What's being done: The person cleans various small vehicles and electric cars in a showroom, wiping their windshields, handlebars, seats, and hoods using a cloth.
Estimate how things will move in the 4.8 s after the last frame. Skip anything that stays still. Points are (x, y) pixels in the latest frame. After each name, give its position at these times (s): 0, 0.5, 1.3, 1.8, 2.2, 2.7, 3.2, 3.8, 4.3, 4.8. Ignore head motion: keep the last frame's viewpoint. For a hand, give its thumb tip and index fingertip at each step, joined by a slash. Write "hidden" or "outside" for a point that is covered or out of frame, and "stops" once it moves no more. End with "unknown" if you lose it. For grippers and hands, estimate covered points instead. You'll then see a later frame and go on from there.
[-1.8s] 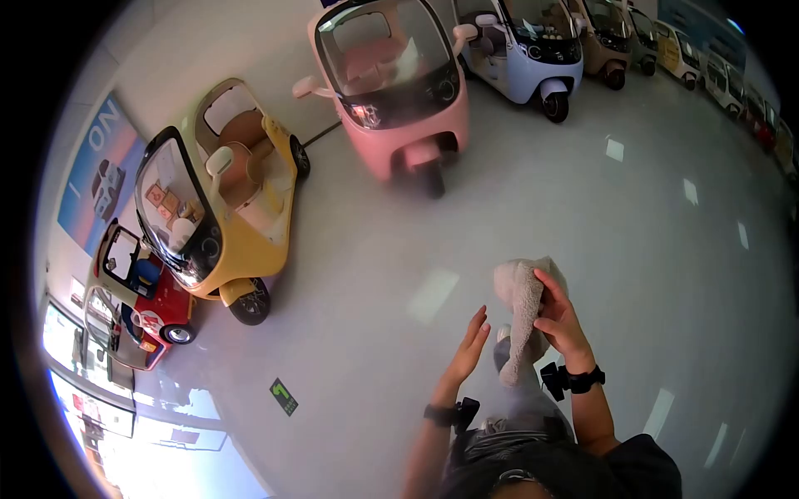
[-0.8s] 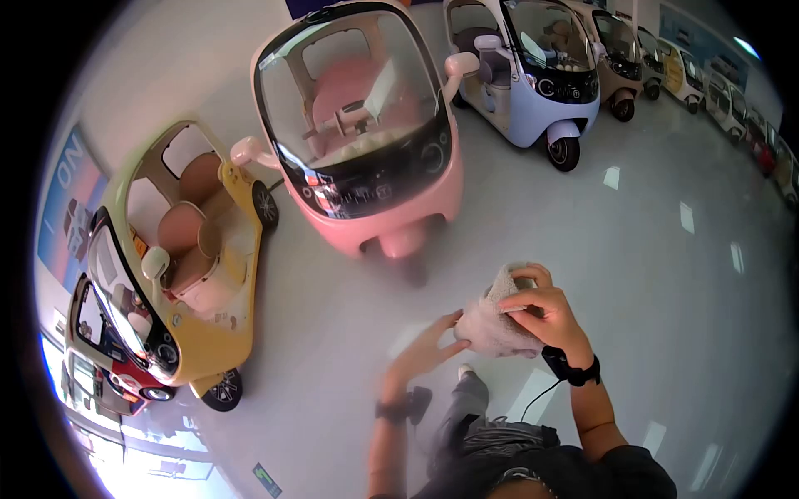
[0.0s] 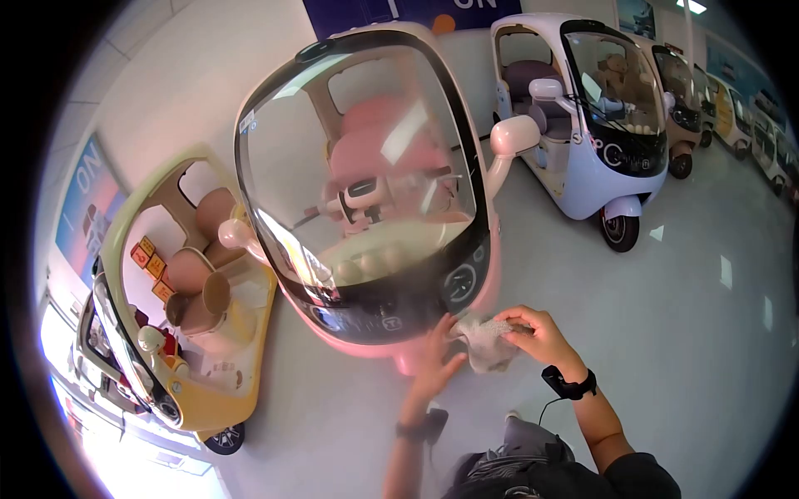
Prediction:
gray cleaning cloth: (487, 341) (449, 247) (396, 168) (417, 117) (502, 112) (520, 112) (535, 139) (513, 133) (461, 150) (436, 167)
left hand: (466, 347)/(453, 319) (434, 257)/(418, 242) (414, 199)/(390, 188) (442, 146)/(423, 135) unknown
right hand: (507, 336)/(497, 318) (462, 235)/(463, 215) (386, 187)/(384, 166) (422, 126)/(424, 112) (510, 129)/(509, 117) (537, 115)/(533, 112) (535, 131)/(529, 131) (512, 130)/(513, 133) (464, 147)/(466, 151) (439, 162)/(440, 164)

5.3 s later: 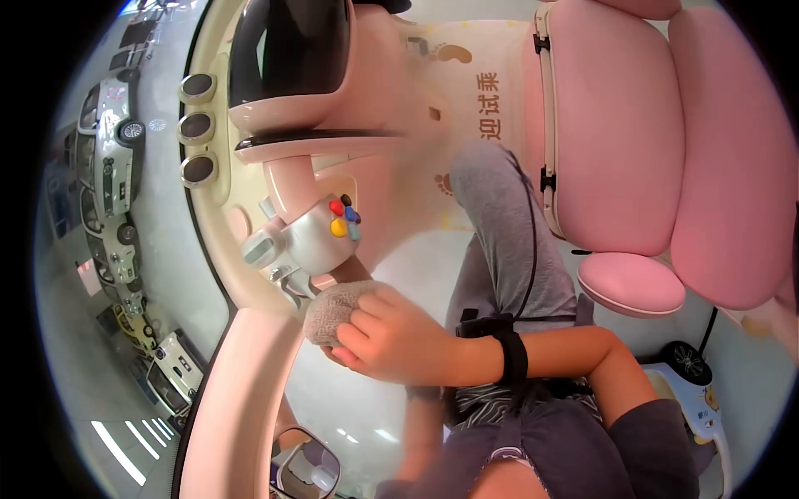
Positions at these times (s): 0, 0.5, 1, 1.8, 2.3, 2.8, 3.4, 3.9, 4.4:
gray cleaning cloth: (335, 313) (327, 308) (331, 321) (242, 307) hidden hidden hidden (93, 270) (152, 226)
right hand: (343, 353)/(362, 341) (357, 336)/(360, 319) (330, 320)/(346, 297) (313, 233)/(252, 217) unknown

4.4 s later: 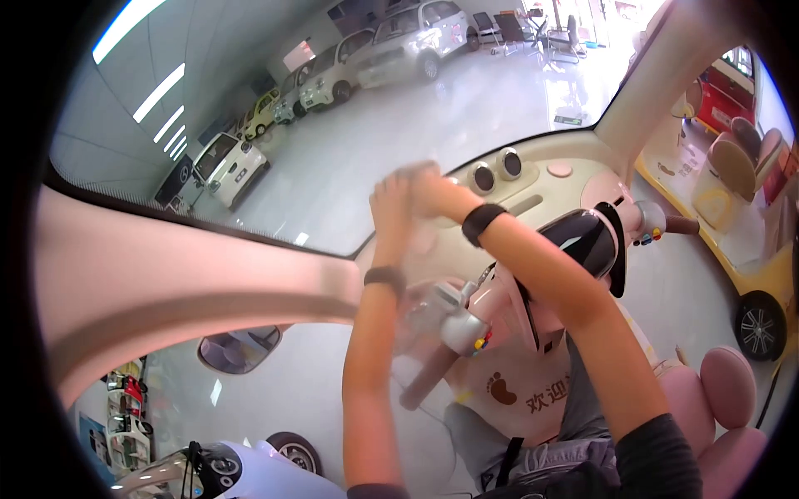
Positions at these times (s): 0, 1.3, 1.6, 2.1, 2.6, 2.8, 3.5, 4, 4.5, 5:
gray cleaning cloth: (413, 173) (618, 225) (575, 246) (543, 221) (570, 254) (583, 293) (529, 263) (537, 307) (567, 320) (581, 313)
left hand: (402, 196)/(404, 185) (566, 260)/(597, 197) (565, 259)/(563, 224) (551, 225)/(526, 217) (568, 305)/(559, 274) (566, 349)/(569, 324) (554, 316)/(547, 296) (537, 371)/(550, 355) (566, 368)/(580, 350) (577, 357)/(585, 347)
right hand: (416, 205)/(413, 195) (622, 90)/(630, 90) (584, 207)/(588, 199) (552, 206)/(555, 200) (589, 269)/(596, 245) (594, 305)/(600, 287) (527, 261)/(523, 240) (542, 330)/(537, 314) (577, 325)/(577, 302) (587, 328)/(597, 298)

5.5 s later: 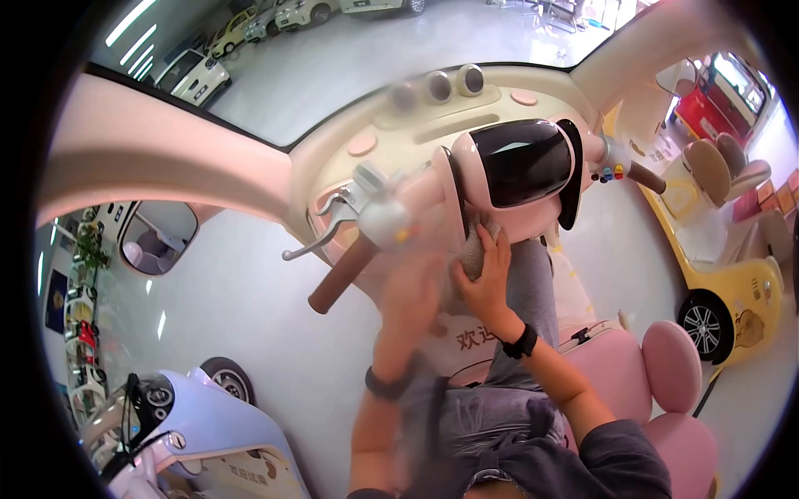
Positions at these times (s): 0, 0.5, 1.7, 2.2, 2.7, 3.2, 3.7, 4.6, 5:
gray cleaning cloth: (472, 249) (503, 237) (511, 250) (520, 246) (554, 112) (591, 181) (591, 189) (508, 259) (517, 244)
left hand: (429, 272)/(436, 261) (540, 284)/(531, 249) (290, 293)/(258, 111) (396, 223)/(256, 132) (572, 171)/(557, 124) (591, 118)/(572, 98) (600, 169)/(598, 142) (482, 296)/(480, 270) (510, 285)/(504, 258)
right hand: (461, 263)/(482, 227) (522, 245)/(528, 208) (514, 252)/(538, 218) (512, 263)/(548, 225) (550, 126)/(551, 97) (577, 113)/(572, 106) (592, 147)/(591, 127) (482, 280)/(483, 243) (507, 268)/(507, 230)

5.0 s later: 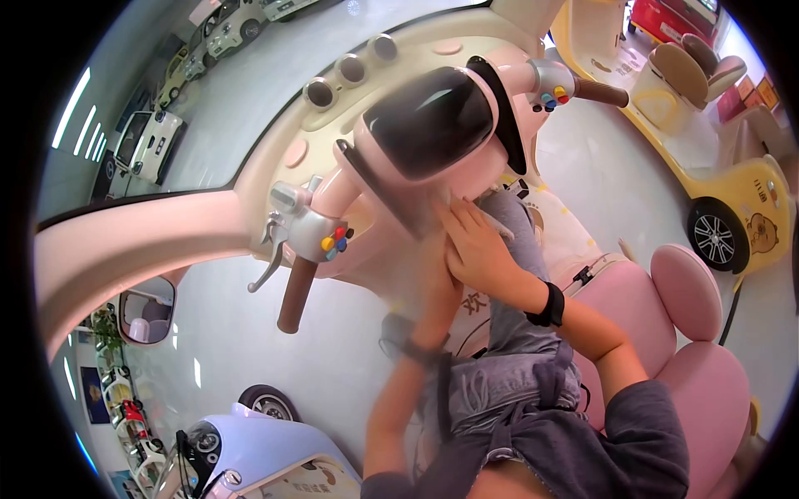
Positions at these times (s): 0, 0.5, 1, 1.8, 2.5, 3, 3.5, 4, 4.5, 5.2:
gray cleaning cloth: (457, 211) (494, 154) (505, 195) (515, 133) (514, 161) (269, 287) (303, 239) (288, 265) (302, 302) (277, 255)
left hand: (467, 255)/(446, 230) (498, 209)/(496, 178) (505, 234)/(513, 212) (522, 181)/(526, 152) (522, 215)/(524, 177) (331, 319)/(288, 324) (288, 292)/(261, 281) (330, 327)/(276, 310) (373, 316)/(313, 302) (317, 290)/(256, 262)
right hand: (452, 240)/(438, 201) (500, 185)/(501, 150) (512, 225)/(517, 192) (516, 152)/(530, 126) (522, 179)/(533, 162) (295, 307)/(266, 277) (273, 292)/(284, 289) (286, 310)/(277, 299) (329, 318)/(309, 309) (274, 283)/(270, 268)

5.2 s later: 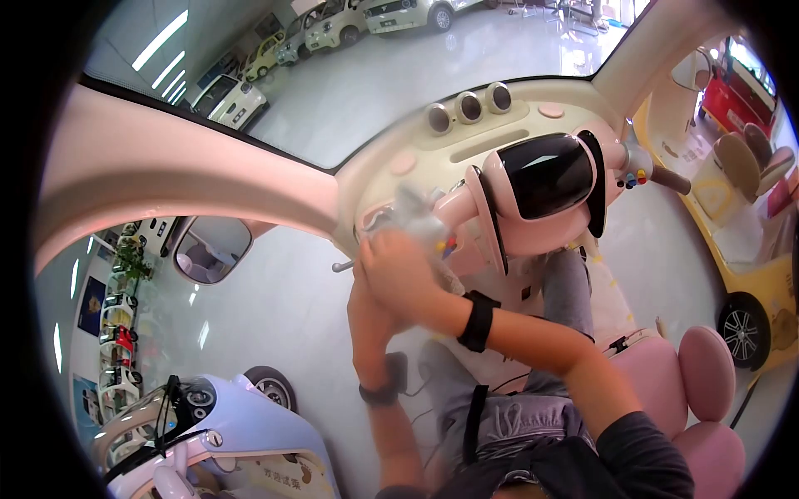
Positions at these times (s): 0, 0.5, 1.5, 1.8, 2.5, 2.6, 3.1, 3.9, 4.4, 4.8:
gray cleaning cloth: (387, 242) (382, 257) (570, 178) (610, 208) (457, 173) (457, 162) (537, 133) (448, 196) (436, 201) (381, 327)
left hand: (414, 284)/(367, 241) (395, 297)/(368, 274) (572, 227)/(579, 194) (605, 249)/(625, 224) (442, 226)/(442, 179) (445, 212)/(447, 168) (460, 178)/(488, 150) (395, 258)/(416, 228) (393, 256)/(399, 218) (372, 332)/(380, 306)
right hand: (374, 266)/(375, 252) (392, 291)/(381, 267) (582, 215)/(598, 181) (615, 237)/(630, 209) (439, 213)/(453, 159) (440, 199)/(460, 146) (507, 135)/(542, 91) (418, 215)/(437, 189) (416, 207)/(436, 196) (338, 344)/(351, 340)

